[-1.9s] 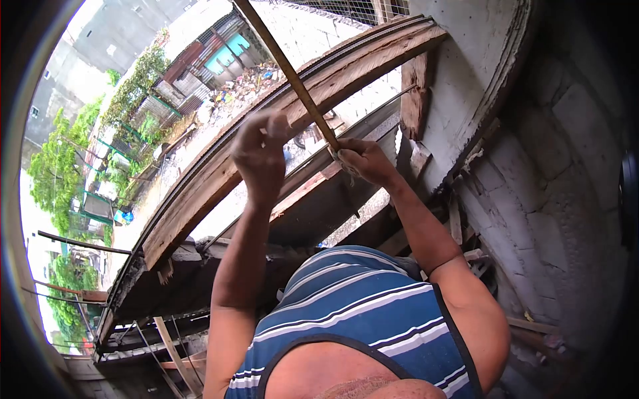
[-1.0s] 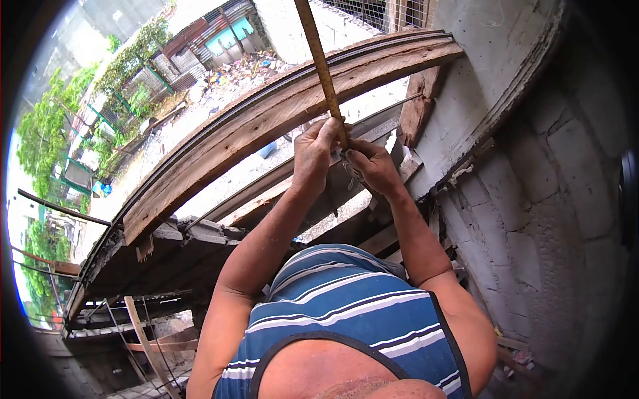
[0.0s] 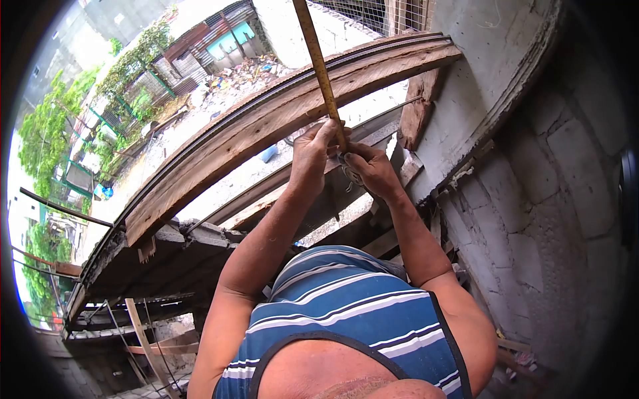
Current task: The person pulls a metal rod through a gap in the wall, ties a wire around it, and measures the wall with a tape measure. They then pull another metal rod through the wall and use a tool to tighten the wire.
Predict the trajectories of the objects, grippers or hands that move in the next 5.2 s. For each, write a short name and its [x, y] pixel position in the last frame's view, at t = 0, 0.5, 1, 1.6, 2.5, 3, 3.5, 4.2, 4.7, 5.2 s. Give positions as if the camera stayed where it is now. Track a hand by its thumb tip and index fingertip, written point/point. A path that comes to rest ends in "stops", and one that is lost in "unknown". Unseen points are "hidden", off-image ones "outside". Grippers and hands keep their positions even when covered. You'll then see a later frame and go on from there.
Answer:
tape measure with yellow blade: [354, 168] [354, 172] [345, 159] [347, 159] [346, 174] [317, 245] [295, 260] [266, 269] [257, 262] [219, 282]
left hand: [331, 118]/[344, 124] [330, 122]/[344, 126] [329, 114]/[338, 118] [329, 113]/[337, 115] [322, 152]/[325, 148] [251, 252]/[256, 249] [229, 302]/[232, 298] [256, 332]/[263, 328] [256, 330]/[263, 327] [173, 397]/[168, 385]
right hand: [348, 153]/[340, 144] [350, 159]/[342, 149] [341, 147]/[332, 140] [341, 142]/[330, 139] [337, 164]/[333, 157] [315, 234]/[307, 231] [312, 250]/[304, 246] [258, 278]/[254, 272] [247, 268]/[249, 266] [216, 291]/[215, 280]

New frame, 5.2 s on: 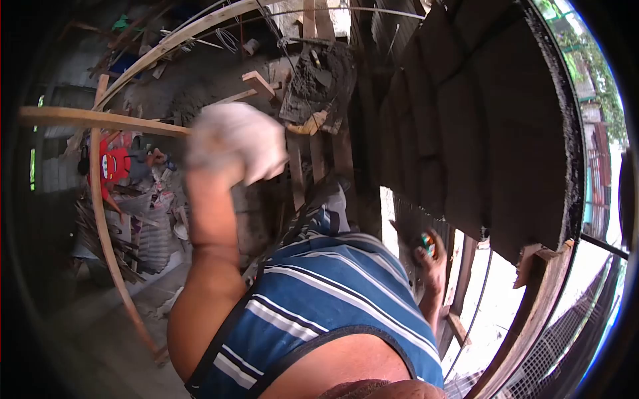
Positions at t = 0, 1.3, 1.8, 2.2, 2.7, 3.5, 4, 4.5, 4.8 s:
tape measure with yellow blade: [425, 249] [443, 191] [465, 107] [548, 59] [550, 41] outside [379, 16] [404, 43] [376, 37]
left hand: [242, 174]/[281, 161] outside/[215, 372] [274, 220]/[269, 199] [248, 199]/[243, 185] [239, 202]/[235, 190] [221, 67]/[223, 67] [221, 35]/[206, 30] [219, 30]/[218, 27] [214, 30]/[209, 26]
right hand: [418, 247]/[428, 227] [437, 185]/[442, 165] [475, 93]/[472, 69] [537, 35]/[554, 34] [534, 13]/[556, 31] outside [375, 6]/[373, 2] [402, 36]/[402, 32] [371, 29]/[374, 26]

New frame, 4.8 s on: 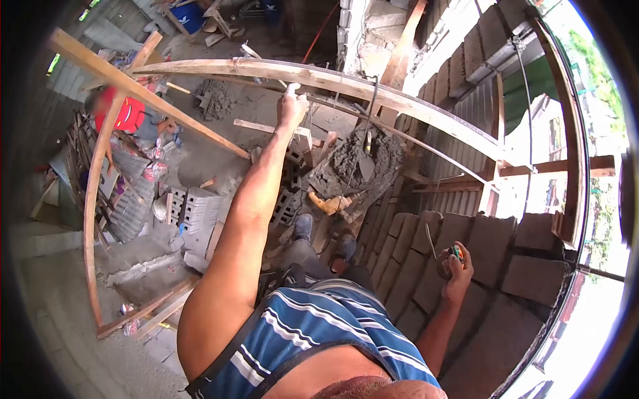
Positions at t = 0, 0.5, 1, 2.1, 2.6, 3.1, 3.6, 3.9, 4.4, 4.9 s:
tape measure with yellow blade: [451, 259] [427, 250] [416, 231] [410, 236] [400, 240] [397, 248] [401, 247] [399, 245] [404, 245] [406, 244]
bundle of gray tie wires: hidden hidden [284, 18] [268, 25] [313, 31] [333, 63] [332, 66] [334, 63] [332, 64] hidden
left hand: [305, 96]/[300, 85] [274, 61]/[272, 64] outside [277, 1]/outside [311, 11]/[312, 11] [329, 60]/[331, 57] [328, 57]/[332, 55] [329, 55]/[334, 52] [328, 56]/[334, 52] [334, 69]/[331, 66]
right hand: [454, 253]/[456, 241] [430, 242]/[431, 231] [416, 225]/[419, 213] [408, 232]/[409, 222] [397, 237]/[401, 228] [393, 245]/[400, 237] [398, 246]/[405, 237] [395, 243]/[401, 234] [401, 243]/[407, 234] [403, 243]/[409, 236]

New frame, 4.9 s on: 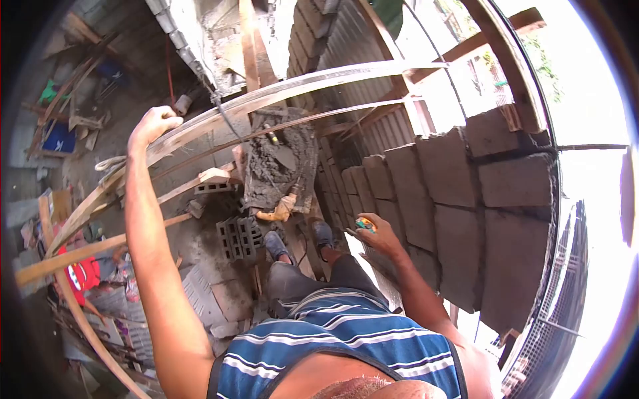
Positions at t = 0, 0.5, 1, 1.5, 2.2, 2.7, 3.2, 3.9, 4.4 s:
tape measure with yellow blade: [364, 226] [364, 221] [361, 190] [367, 177] [362, 163] [358, 153] [314, 189] [357, 169] [321, 182]
long steel rebar rod: [265, 131] [265, 131] [217, 153] [209, 157] [286, 173] [217, 234] [220, 245] [240, 229] [220, 244]
left hand: [177, 121]/[174, 118] [230, 157]/[219, 144] [228, 149]/[222, 147] [224, 151]/[215, 152] [204, 220]/[198, 222] [173, 268]/[172, 270] [203, 265]/[189, 254] [173, 285]/[166, 288] [172, 288]/[161, 270]
right hand: [360, 229]/[362, 216] [368, 208]/[360, 201] [364, 174]/[359, 167] [370, 158]/[363, 153] [365, 139]/[359, 142] [361, 132]/[348, 133] [307, 166]/[298, 169] [363, 141]/[357, 147] [320, 157]/[314, 162]

